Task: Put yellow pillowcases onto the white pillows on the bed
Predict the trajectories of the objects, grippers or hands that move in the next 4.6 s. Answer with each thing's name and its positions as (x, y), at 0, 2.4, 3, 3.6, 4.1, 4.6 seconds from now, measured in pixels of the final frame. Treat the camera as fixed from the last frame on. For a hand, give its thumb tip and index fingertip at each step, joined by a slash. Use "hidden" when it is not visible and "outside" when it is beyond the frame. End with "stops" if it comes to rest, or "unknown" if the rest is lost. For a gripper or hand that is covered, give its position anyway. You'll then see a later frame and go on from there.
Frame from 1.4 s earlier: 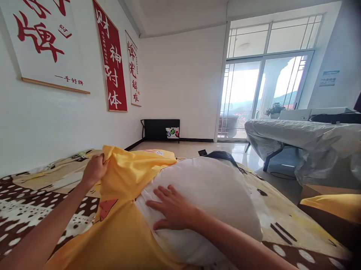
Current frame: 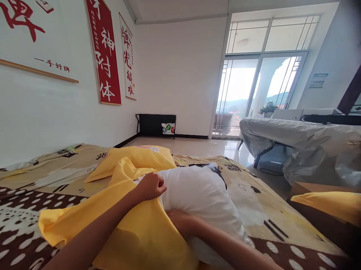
white pillow with dark patch: (197, 204) (198, 236) (240, 173) (210, 225) (183, 220) (184, 241)
yellow printed pillowcase: (127, 221) (108, 220) (176, 132) (179, 172) (197, 171) (190, 185)
left hand: (163, 185)/(157, 192) (153, 196)/(156, 198) (156, 178)/(161, 165) (168, 211)/(179, 219) (157, 198)/(161, 191) (170, 211)/(178, 191)

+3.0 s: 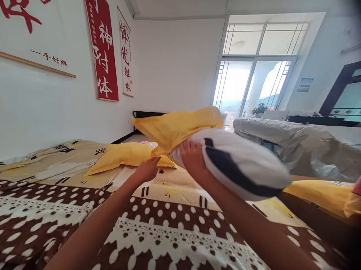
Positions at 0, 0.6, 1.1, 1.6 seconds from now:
white pillow with dark patch: (228, 161) (203, 207) (180, 205) (182, 215)
yellow printed pillowcase: (175, 127) (176, 164) (192, 163) (187, 172)
left hand: (157, 169)/(161, 157) (167, 197)/(176, 205) (157, 187)/(160, 181) (170, 194)/(177, 177)
right hand: (186, 153)/(182, 150) (233, 197)/(232, 186) (221, 210)/(219, 203) (206, 190)/(199, 185)

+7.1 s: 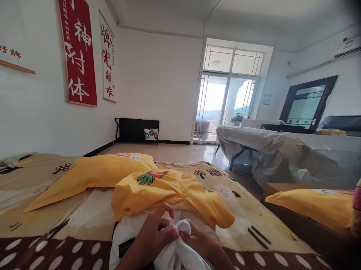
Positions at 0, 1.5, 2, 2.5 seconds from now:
white pillow with dark patch: (164, 240) (164, 269) outside outside
yellow printed pillowcase: (169, 194) (158, 198) stops
left hand: (180, 229)/(173, 224) (179, 229)/(170, 240) (180, 230)/(173, 242) (188, 226)/(182, 241)

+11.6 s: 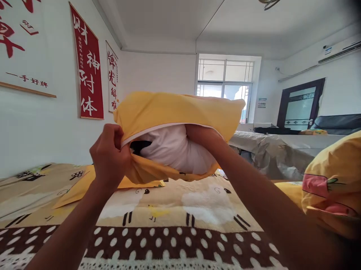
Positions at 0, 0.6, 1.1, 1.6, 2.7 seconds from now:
white pillow with dark patch: (169, 149) (146, 201) (143, 202) (133, 175) (141, 186)
yellow printed pillowcase: (175, 124) (161, 231) (164, 233) (163, 211) (160, 240)
left hand: (122, 143)/(121, 137) (112, 185)/(111, 185) (127, 234)/(124, 237) (123, 186)/(111, 197) (116, 189)/(103, 206)

